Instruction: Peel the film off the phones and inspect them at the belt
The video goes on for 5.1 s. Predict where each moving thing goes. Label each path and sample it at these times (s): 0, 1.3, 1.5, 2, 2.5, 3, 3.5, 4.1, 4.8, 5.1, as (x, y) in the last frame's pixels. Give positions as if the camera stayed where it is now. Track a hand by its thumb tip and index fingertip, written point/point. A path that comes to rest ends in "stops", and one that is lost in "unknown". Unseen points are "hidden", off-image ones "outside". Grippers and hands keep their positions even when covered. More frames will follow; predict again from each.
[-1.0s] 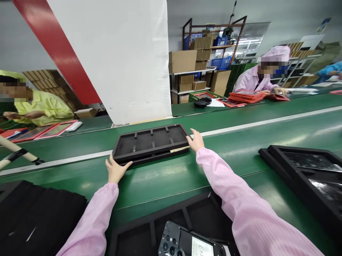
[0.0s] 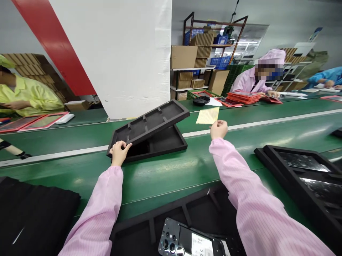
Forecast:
empty black foam tray: (149, 126) (146, 139) stops
yellow sticker sheet: (208, 116) (167, 135) stops
black phone with exposed battery: (191, 241) (191, 241) (191, 241) (191, 241) (185, 243) (190, 237) (188, 238) (192, 235) outside outside
black phone with exposed battery: hidden outside outside outside outside (200, 249) (189, 255) (188, 246) outside outside
left hand: (130, 144)/(125, 149) (149, 162)/(147, 149) (202, 225)/(195, 198) unknown
right hand: (210, 121)/(212, 121) (190, 129)/(193, 127) (200, 129)/(205, 125) (265, 184)/(254, 155) outside/(192, 228) outside/(213, 225) outside outside/(187, 238) outside/(179, 234) outside/(179, 230)

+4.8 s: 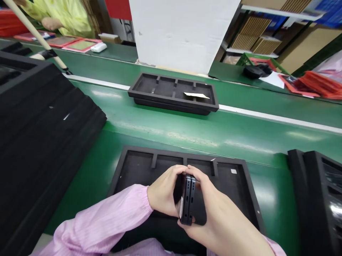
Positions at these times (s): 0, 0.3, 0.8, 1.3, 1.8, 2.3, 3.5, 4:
black phone with exposed battery: (191, 200) (193, 202) (194, 198) (201, 203) (201, 203) (198, 198) (194, 211) (209, 213)
black phone with exposed battery: (186, 199) (188, 202) (189, 198) (195, 204) (195, 202) (191, 197) (185, 211) (197, 208)
left hand: (194, 220)/(192, 171) (194, 215)/(192, 170) (193, 215)/(191, 170) (197, 216)/(195, 173) (198, 215)/(195, 172) (195, 214)/(194, 173) (186, 233)/(202, 242) (183, 229)/(181, 176)
right hand: (192, 214)/(183, 168) (193, 214)/(184, 165) (192, 210)/(185, 166) (199, 214)/(186, 168) (197, 213)/(187, 168) (195, 214)/(187, 170) (208, 219)/(184, 178) (206, 221)/(204, 174)

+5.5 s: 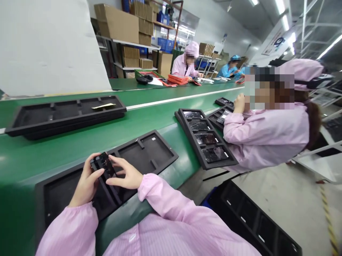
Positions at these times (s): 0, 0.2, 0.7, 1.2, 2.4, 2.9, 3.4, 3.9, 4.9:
black phone with exposed battery: (108, 174) (111, 174) (118, 172) (120, 169) (116, 170) stops
black phone with exposed battery: (102, 177) (105, 176) (112, 173) (116, 170) (111, 172) stops
left hand: (105, 167)/(99, 155) (109, 163)/(105, 152) (112, 170)/(111, 149) (113, 171)/(115, 147) (113, 165)/(114, 147) (114, 167)/(114, 146) (116, 169)/(113, 149) (115, 169)/(113, 149) (113, 170)/(113, 148)
right hand: (103, 188)/(108, 155) (105, 181)/(108, 151) (111, 174)/(111, 149) (114, 167)/(114, 145) (112, 161)/(112, 147) (111, 165)/(112, 145) unknown

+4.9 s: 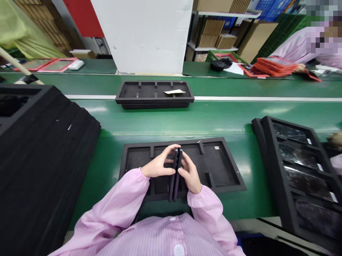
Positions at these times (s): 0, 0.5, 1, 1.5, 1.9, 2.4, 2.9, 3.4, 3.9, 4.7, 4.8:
black phone with exposed battery: (178, 174) (175, 176) (175, 168) (190, 191) (167, 176) (163, 183) (163, 183) (162, 182) (163, 182) (167, 176) (168, 176)
black phone with exposed battery: (173, 174) (171, 176) (173, 171) (187, 195) (163, 178) hidden hidden hidden hidden hidden hidden
left hand: (176, 172)/(181, 148) (180, 163)/(177, 150) (165, 144)/(168, 155) (173, 159)/(176, 174) (158, 145)/(175, 145) (146, 154)/(174, 136) (146, 151)/(173, 137) (145, 153)/(176, 138) (147, 151)/(173, 139) (155, 142)/(175, 138) (155, 142)/(175, 138)
right hand: (177, 169)/(178, 151) (175, 167)/(177, 149) (182, 187)/(182, 164) (180, 199)/(187, 186) (185, 203)/(183, 178) (173, 193)/(170, 186) (173, 195)/(172, 181) (173, 197)/(174, 188) (171, 199)/(175, 200) (178, 182)/(176, 191) (178, 183)/(176, 192)

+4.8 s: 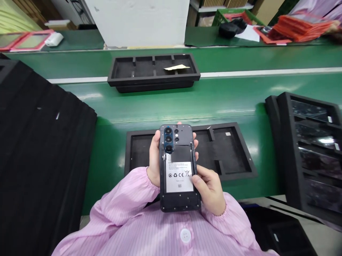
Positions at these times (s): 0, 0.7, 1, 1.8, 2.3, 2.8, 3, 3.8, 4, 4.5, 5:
black phone with exposed battery: (179, 168) (190, 165) (245, 152) (233, 149) (234, 151) (226, 145) (222, 148) stops
black phone with exposed battery: hidden (178, 171) (180, 165) (179, 164) (177, 165) (178, 164) (176, 163) (176, 168) (176, 171) (175, 178) (175, 173)
left hand: (160, 129)/(183, 123) (169, 138)/(182, 134) (170, 140)/(177, 135) (162, 138)/(177, 132) (163, 139)/(179, 132) (160, 138)/(180, 131) (157, 136)/(182, 131) (155, 139)/(185, 130) (155, 141)/(188, 133) (156, 138)/(185, 132) (154, 137)/(176, 130)
right hand: (189, 173)/(187, 182) (194, 168)/(188, 166) (250, 157)/(245, 154) (227, 159)/(226, 151) (236, 160)/(249, 146) (219, 151)/(226, 140) (193, 157)/(194, 145) (186, 177)/(184, 163) (187, 183)/(184, 168) (188, 194)/(183, 178) (190, 178)/(181, 167)

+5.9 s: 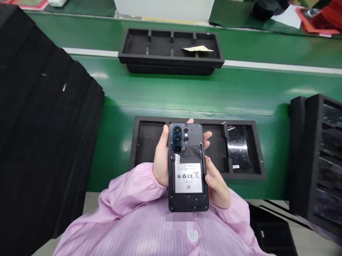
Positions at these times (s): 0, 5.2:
right hand: (205, 174)/(195, 156) (312, 162)/(315, 148)

